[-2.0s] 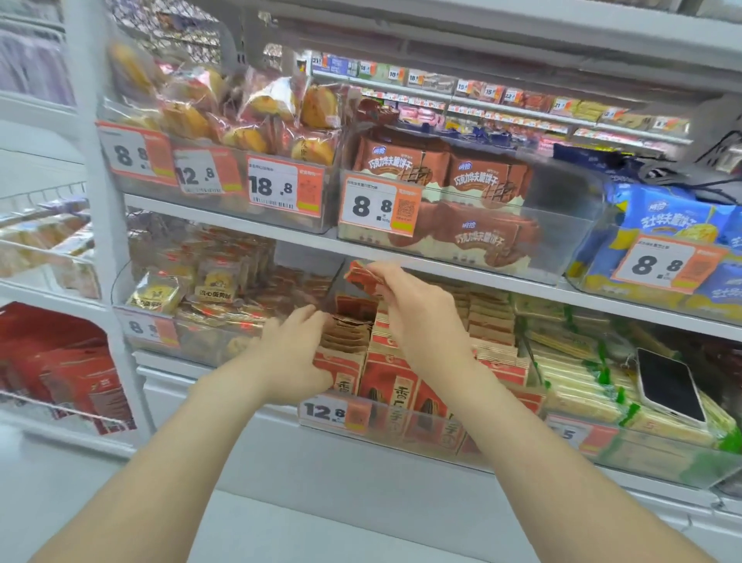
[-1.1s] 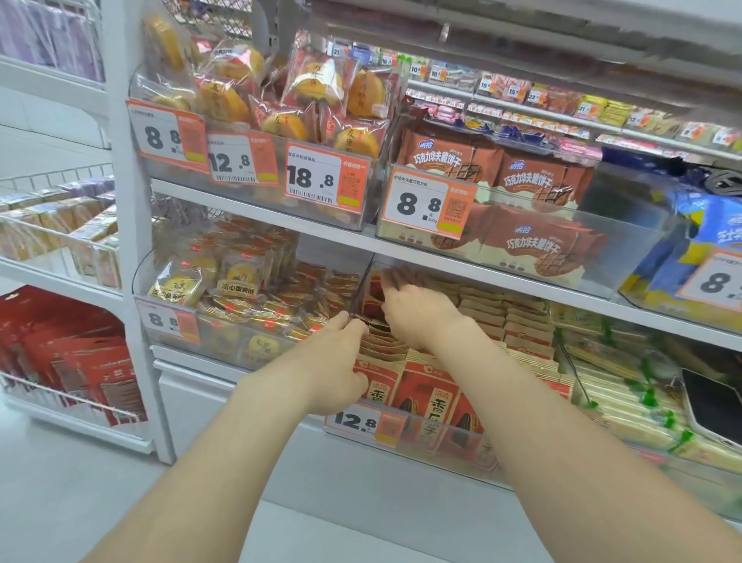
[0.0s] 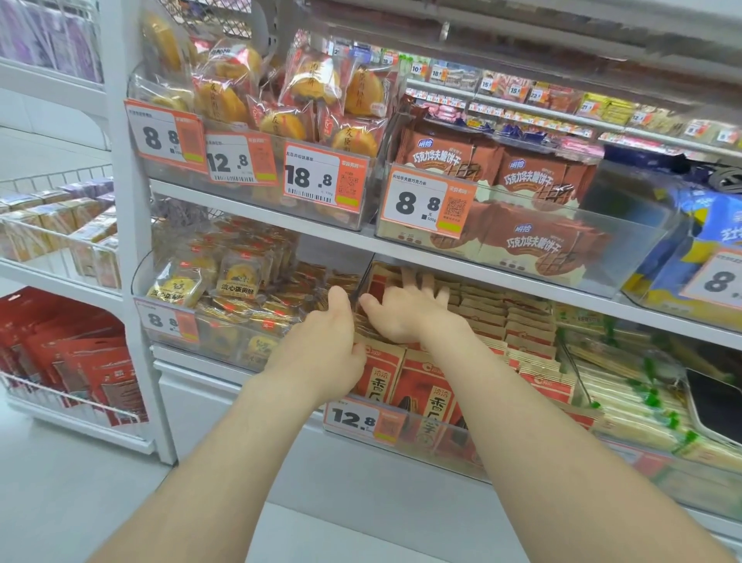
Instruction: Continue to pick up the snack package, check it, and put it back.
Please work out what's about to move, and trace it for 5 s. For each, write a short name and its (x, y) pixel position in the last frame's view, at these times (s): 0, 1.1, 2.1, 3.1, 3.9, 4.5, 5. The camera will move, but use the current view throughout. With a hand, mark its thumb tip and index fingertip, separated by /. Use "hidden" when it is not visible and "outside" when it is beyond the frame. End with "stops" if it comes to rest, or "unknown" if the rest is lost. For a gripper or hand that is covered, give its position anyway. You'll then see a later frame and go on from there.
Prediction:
red and tan sunflower seed packet: (371, 374) (382, 348) (514, 346) (628, 447) (595, 330) (598, 350) (581, 318)
left hand: (358, 337)/(347, 318) (372, 372)/(381, 351) (469, 282)/(481, 300) (616, 372)/(617, 409) (588, 360)/(573, 391) (579, 371)/(574, 403) (580, 349)/(548, 342)
right hand: (366, 294)/(388, 292) (440, 387)/(453, 395) (552, 313)/(557, 311) (642, 367)/(642, 386) (613, 345)/(600, 378) (604, 342)/(590, 395) (534, 413)/(571, 389)

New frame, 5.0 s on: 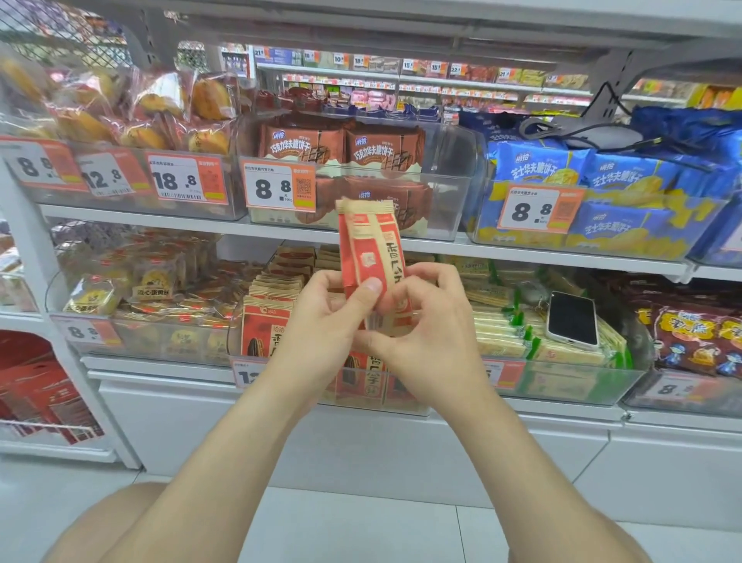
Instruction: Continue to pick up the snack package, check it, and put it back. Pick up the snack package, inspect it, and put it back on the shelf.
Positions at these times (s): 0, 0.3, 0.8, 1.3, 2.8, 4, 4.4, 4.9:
red and tan sunflower seed packet: (372, 255) (361, 269) (347, 311) (388, 331) (378, 334) (379, 296) (377, 293) (370, 284)
left hand: (372, 279)/(366, 280) (343, 275)/(362, 269) (317, 269)/(348, 272) (364, 295)/(388, 292) (367, 286)/(365, 301) (373, 329)/(365, 354) (366, 319)/(369, 338) (376, 308)/(365, 326)
right hand: (344, 333)/(376, 311) (394, 317)/(395, 280) (368, 359)/(366, 332) (410, 285)/(397, 301) (392, 286)/(379, 289) (379, 310)/(374, 311) (394, 299)/(376, 300) (390, 303)/(385, 322)

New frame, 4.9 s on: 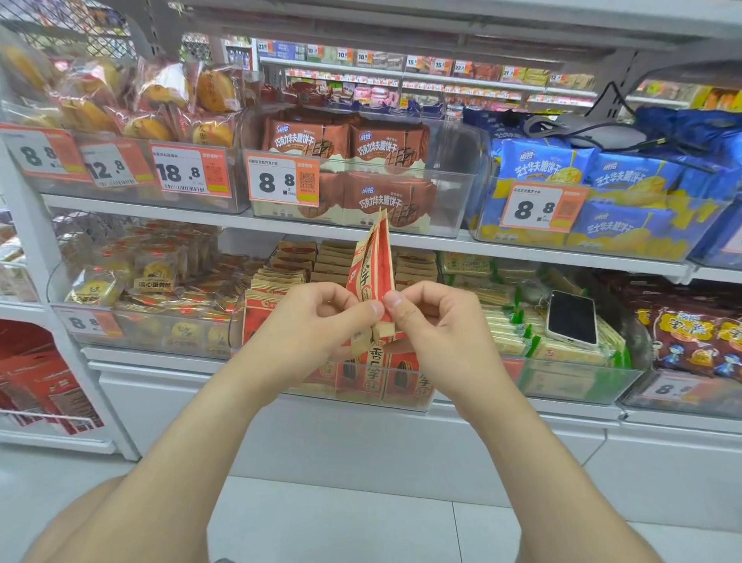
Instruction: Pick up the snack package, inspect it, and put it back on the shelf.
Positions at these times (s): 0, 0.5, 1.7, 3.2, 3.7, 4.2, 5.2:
red and tan sunflower seed packet: (373, 279) (355, 304) (371, 348) (354, 287) (303, 331) (311, 350) (311, 350)
left hand: (379, 303)/(367, 320) (371, 271)/(344, 282) (386, 300)/(400, 320) (327, 287)/(333, 278) (260, 304)/(301, 289) (308, 294)/(318, 282) (273, 209)/(289, 211)
right hand: (393, 298)/(387, 316) (362, 340)/(373, 361) (395, 280)/(386, 276) (355, 290)/(379, 236) (322, 314)/(330, 313) (341, 339)/(333, 308) (358, 287)/(366, 265)

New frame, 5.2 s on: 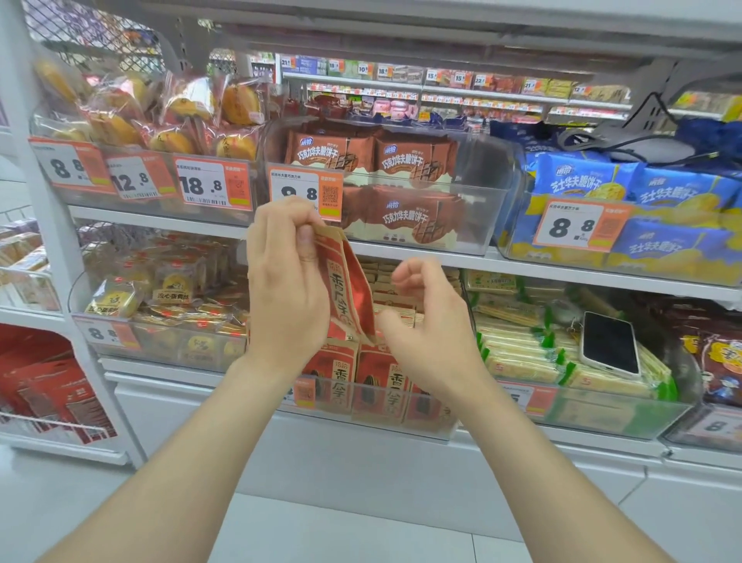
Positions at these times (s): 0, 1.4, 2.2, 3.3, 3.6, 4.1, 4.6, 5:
red and tan sunflower seed packet: (342, 286) (380, 328) (421, 290) (388, 309) (396, 356) (413, 360) (416, 373) (422, 378)
left hand: (296, 226)/(313, 227) (355, 268)/(373, 295) (404, 322)/(401, 349) (360, 286)/(390, 290) (377, 307)/(406, 311) (390, 315)/(384, 299) (415, 329)/(397, 337) (406, 321)/(410, 339)
right hand: (383, 308)/(391, 285) (379, 362)/(395, 330) (429, 298)/(406, 331) (434, 378)/(418, 312) (421, 324)/(418, 322) (437, 324)/(423, 330) (440, 307)/(419, 337) (457, 304)/(437, 337)

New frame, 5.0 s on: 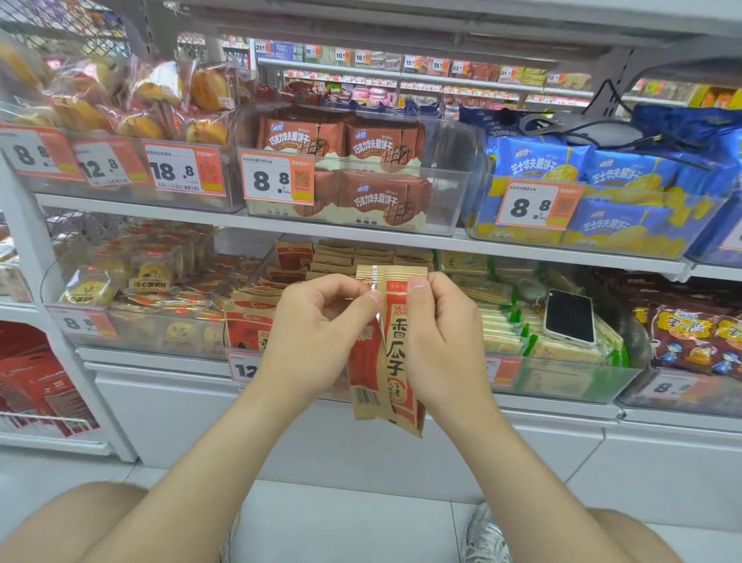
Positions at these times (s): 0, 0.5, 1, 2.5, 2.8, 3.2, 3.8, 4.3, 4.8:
red and tan sunflower seed packet: (388, 346) (353, 317) (381, 302) (381, 278) (352, 322) (384, 351) (400, 372) (397, 364) (363, 319)
left hand: (373, 295)/(377, 311) (356, 280)/(330, 292) (390, 323)/(365, 340) (380, 312)/(367, 317) (364, 280)/(346, 289) (391, 307)/(393, 320) (386, 315)/(419, 315) (370, 298)/(390, 320) (324, 271)/(352, 285)
right hand: (419, 276)/(403, 309) (375, 317)/(362, 320) (395, 293)/(382, 301) (395, 301)/(397, 316) (361, 362)/(372, 369) (406, 288)/(396, 305) (380, 297)/(390, 284) (430, 290)/(420, 271) (381, 308)/(385, 351)

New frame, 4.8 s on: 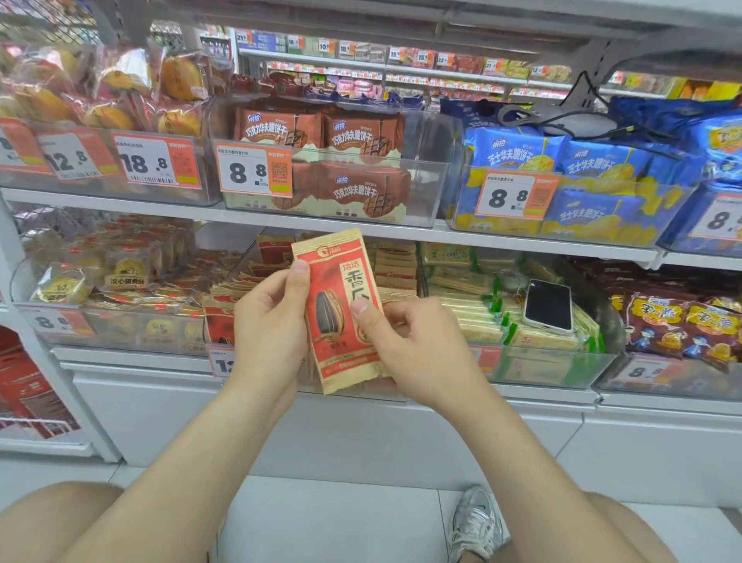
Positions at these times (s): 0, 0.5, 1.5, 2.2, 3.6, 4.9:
red and tan sunflower seed packet: (341, 310) (373, 276) (335, 239) (285, 304) (296, 294) hidden
left hand: (301, 263)/(329, 276) (360, 281)/(375, 293) (262, 280)/(262, 266) (274, 323)/(279, 324) (286, 299)/(291, 312) (350, 248)/(345, 249)
right hand: (358, 299)/(363, 341) (414, 257)/(383, 308) (338, 255)/(370, 226) (302, 281)/(295, 282) (310, 273)/(298, 266) (392, 246)/(381, 251)

